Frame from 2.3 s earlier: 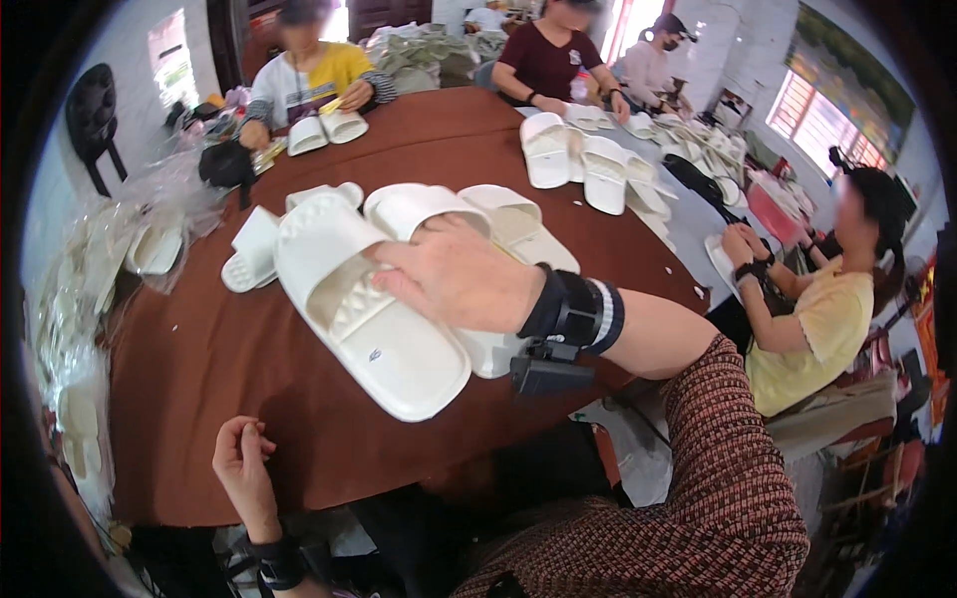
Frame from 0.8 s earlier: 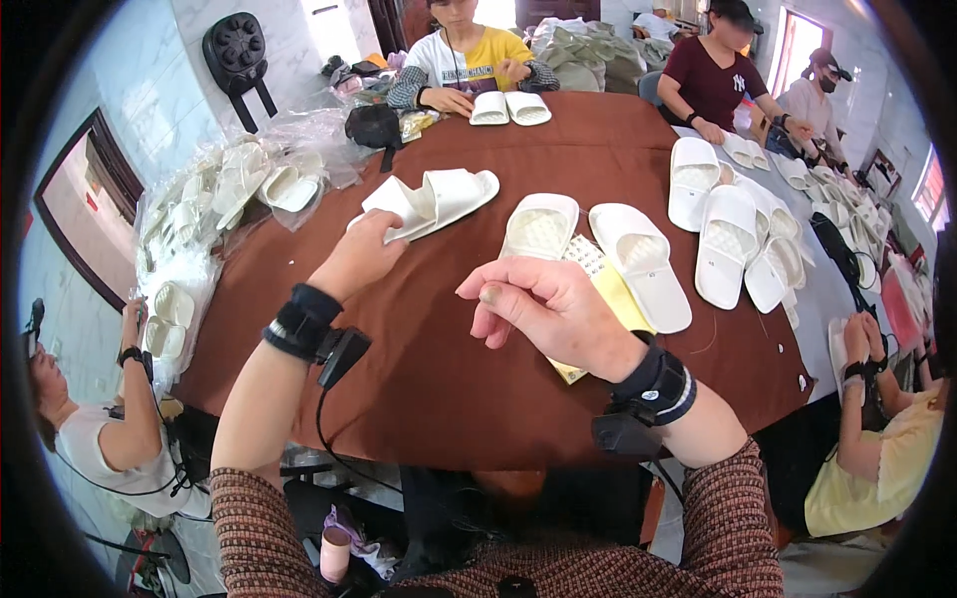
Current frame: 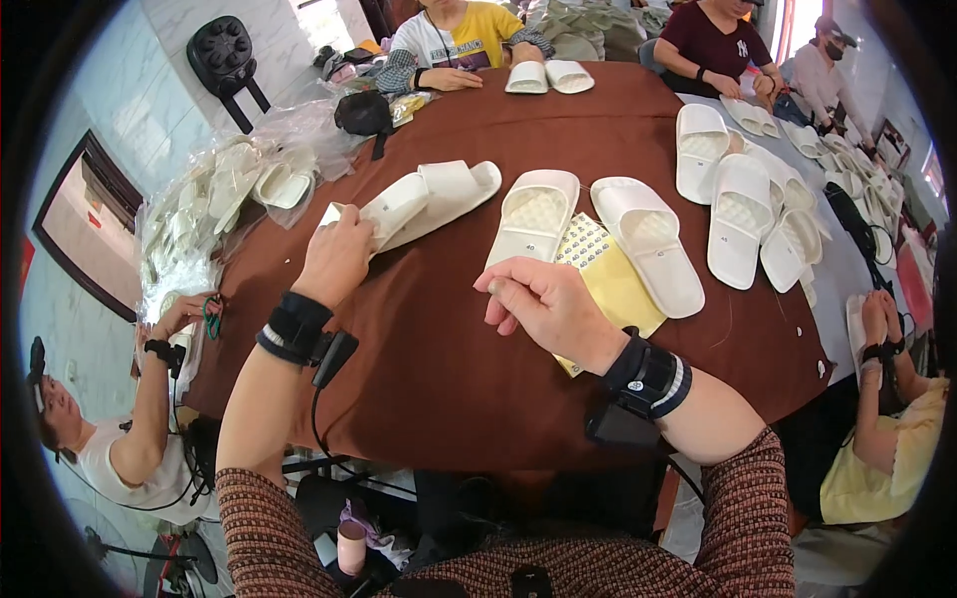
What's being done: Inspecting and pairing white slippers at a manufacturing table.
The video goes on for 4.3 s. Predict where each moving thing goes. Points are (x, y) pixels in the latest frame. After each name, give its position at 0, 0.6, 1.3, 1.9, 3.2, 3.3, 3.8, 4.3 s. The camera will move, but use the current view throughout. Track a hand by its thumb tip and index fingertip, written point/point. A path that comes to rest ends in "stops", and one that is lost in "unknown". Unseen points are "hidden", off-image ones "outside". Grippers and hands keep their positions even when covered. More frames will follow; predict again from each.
white slipper, size 36: (381, 218) (339, 327) (350, 363) (350, 363) (328, 336) (331, 333) (363, 361) (372, 353)
white slipper, size 36: (446, 194) (446, 194) (446, 194) (443, 230) (436, 348) stops
small size 36 sticker: hidden hidden hidden (444, 255) (463, 371) stops
left hand: (368, 245)/(362, 237) (304, 345)/(314, 331) (403, 202)/(410, 173) (395, 183)/(394, 178) (370, 383)/(329, 347) (368, 383)/(331, 345) (390, 431)/(364, 384) (432, 413)/(427, 388)

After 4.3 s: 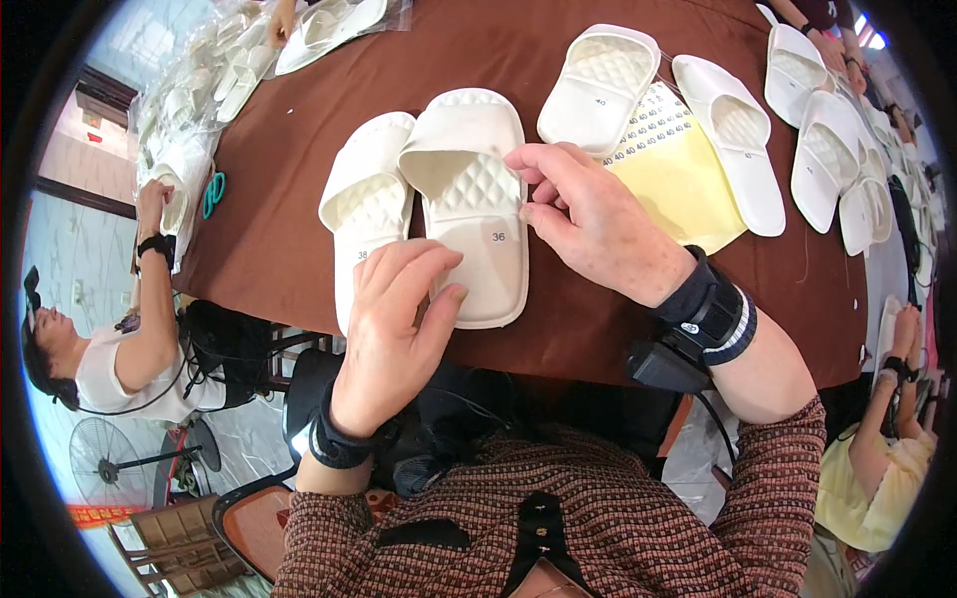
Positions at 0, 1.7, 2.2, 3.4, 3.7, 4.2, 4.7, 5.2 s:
small size 36 sticker: (499, 236) (440, 242) (447, 243) (451, 246) (451, 247) (451, 247) hidden hidden
left hand: (452, 291)/(450, 258) (432, 242)/(425, 234) (437, 242)/(429, 234) (434, 305)/(455, 275) (429, 312)/(448, 280) (401, 296)/(415, 273) (284, 249)/(285, 233) (319, 233)/(316, 223)
right hand: (536, 206)/(518, 163) (532, 208)/(513, 162) (532, 206)/(513, 163) (535, 207)/(512, 164) (535, 207)/(514, 164) (534, 209)/(512, 163) (479, 198)/(467, 171) (485, 198)/(469, 166)

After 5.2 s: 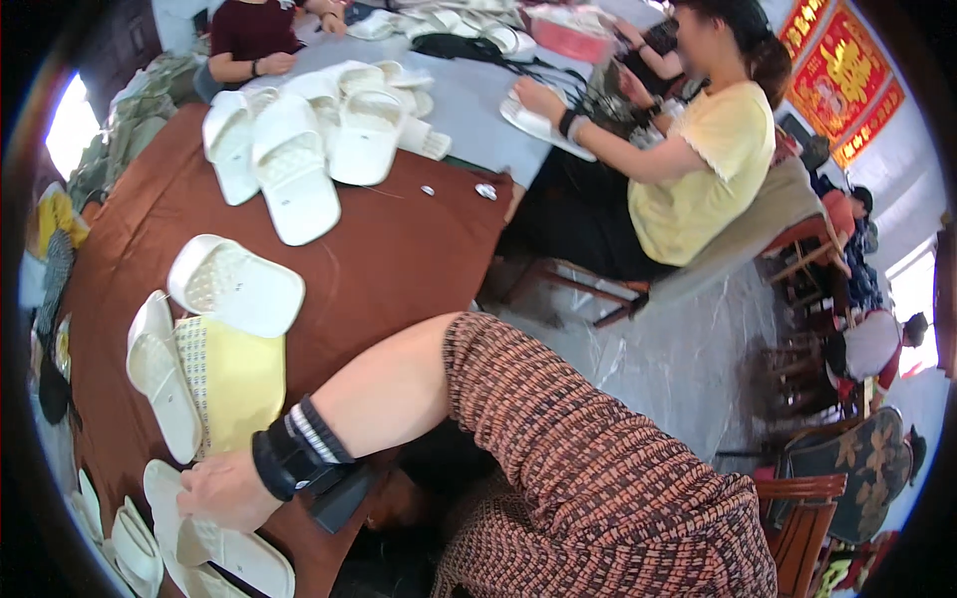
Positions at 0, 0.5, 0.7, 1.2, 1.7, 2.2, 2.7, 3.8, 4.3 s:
white slipper, size 36: (209, 586) (209, 586) (209, 586) (209, 586) (209, 586) (226, 596) (227, 566) (270, 586) outside
white slipper, size 36: (217, 535) (217, 535) (217, 535) (224, 515) (244, 544) (215, 568) (247, 545) (247, 525) (257, 588)
small size 36 sticker: hidden hidden hidden hidden (259, 567) (226, 594) (275, 583) hidden hidden
left hand: outside outside outside/(222, 597) (223, 596)/(213, 588) (232, 597)/(223, 596) (268, 589)/(242, 591) (198, 562)/(167, 544) outside outside
right hand: (222, 514)/(198, 509) (229, 500)/(198, 494) (216, 507)/(189, 495) (161, 507)/(147, 465) (214, 512)/(169, 476) (187, 522)/(126, 449) (235, 506)/(167, 428) (254, 427)/(233, 419) (260, 530)/(228, 514)

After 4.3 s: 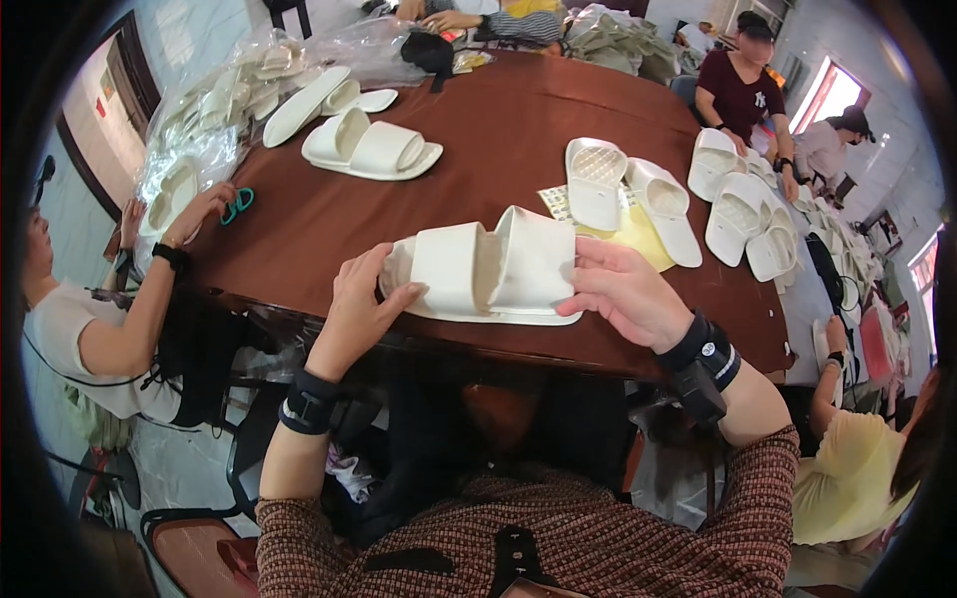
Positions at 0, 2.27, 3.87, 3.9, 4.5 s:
white slipper, size 36: (456, 277) hidden (777, 209) stops
white slipper, size 36: (523, 269) hidden (781, 200) stops
white slipper, size 40: (344, 142) (344, 142) (423, 185) (425, 185) (394, 217)
white slipper, size 38: (392, 152) (392, 152) (494, 230) (496, 230) (580, 255)
left hand: (413, 289)/(390, 246) (412, 203)/(417, 186) (403, 181)/(380, 155) (406, 185)/(381, 153) (358, 205)/(341, 162)
right hand: (572, 272)/(547, 244) (765, 214)/(767, 207) (560, 241)/(539, 225) (561, 243)/(540, 227) (669, 235)/(651, 227)

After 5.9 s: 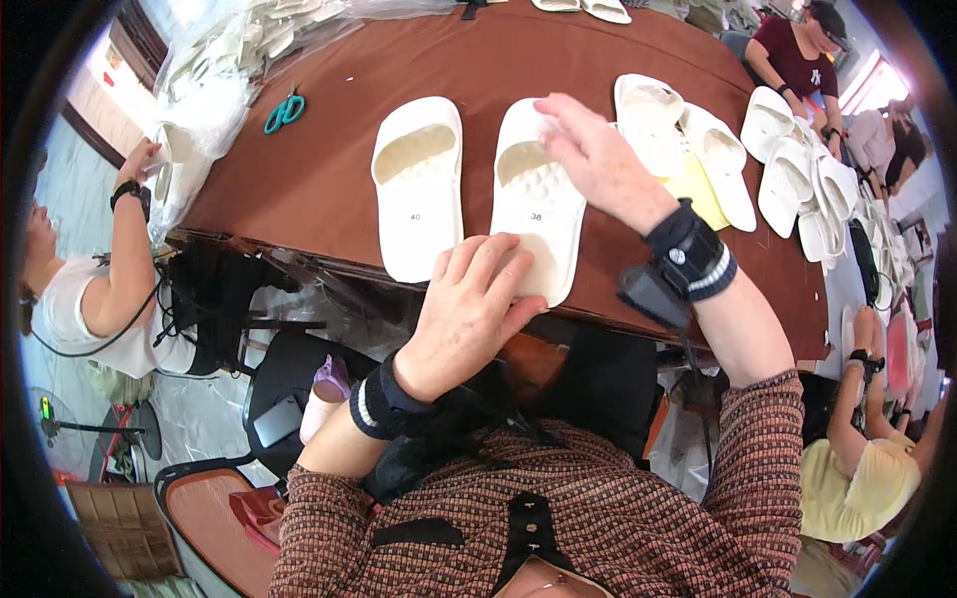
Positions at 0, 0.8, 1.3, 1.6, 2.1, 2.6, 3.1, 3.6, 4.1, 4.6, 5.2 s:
left hand: (524, 304)/(525, 258) (428, 231)/(419, 203) (152, 324)/(149, 241) (196, 284)/(208, 241) (207, 270)/(217, 247) (234, 338)/(235, 319) (342, 208)/(341, 191) (405, 155)/(407, 143) (387, 176)/(388, 170) (389, 179)/(394, 177) (413, 194)/(418, 188)
right hand: (549, 136)/(541, 103) (555, 222)/(543, 195) (556, 238)/(543, 206) (549, 222)/(544, 203) (571, 218)/(552, 203) (510, 233)/(511, 221) (516, 220)/(520, 214) (552, 225)/(553, 215) (527, 218)/(525, 211) (529, 219)/(529, 212) (557, 224)/(553, 210)

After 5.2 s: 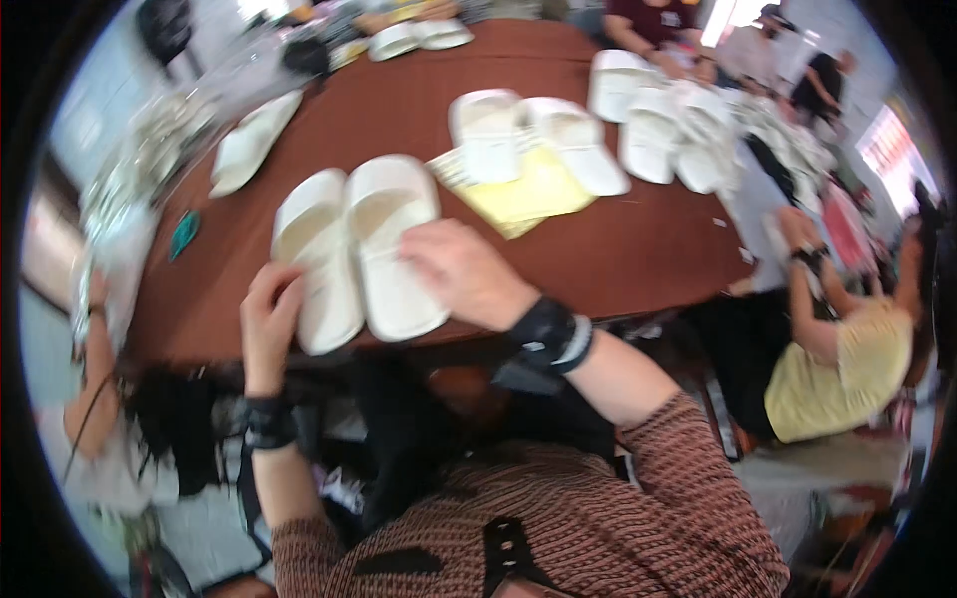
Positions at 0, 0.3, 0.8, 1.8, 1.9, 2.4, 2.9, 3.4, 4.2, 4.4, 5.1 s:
left hand: (294, 287)/(297, 280) (297, 300)/(302, 284) (306, 306)/(315, 291) (306, 291)/(301, 288) (306, 292)/(301, 288) (310, 282)/(308, 279) (290, 294)/(288, 291) (288, 291)/(285, 290) (296, 295)/(293, 293) (297, 296)/(294, 292) (285, 294)/(283, 294)
right hand: (417, 268)/(410, 257) (417, 267)/(407, 259) (421, 264)/(409, 252) (423, 261)/(411, 249) (424, 261)/(412, 248) (427, 252)/(415, 240) (399, 274)/(394, 264) (397, 269)/(390, 259) (405, 270)/(398, 259) (406, 269)/(399, 257) (399, 274)/(390, 263)

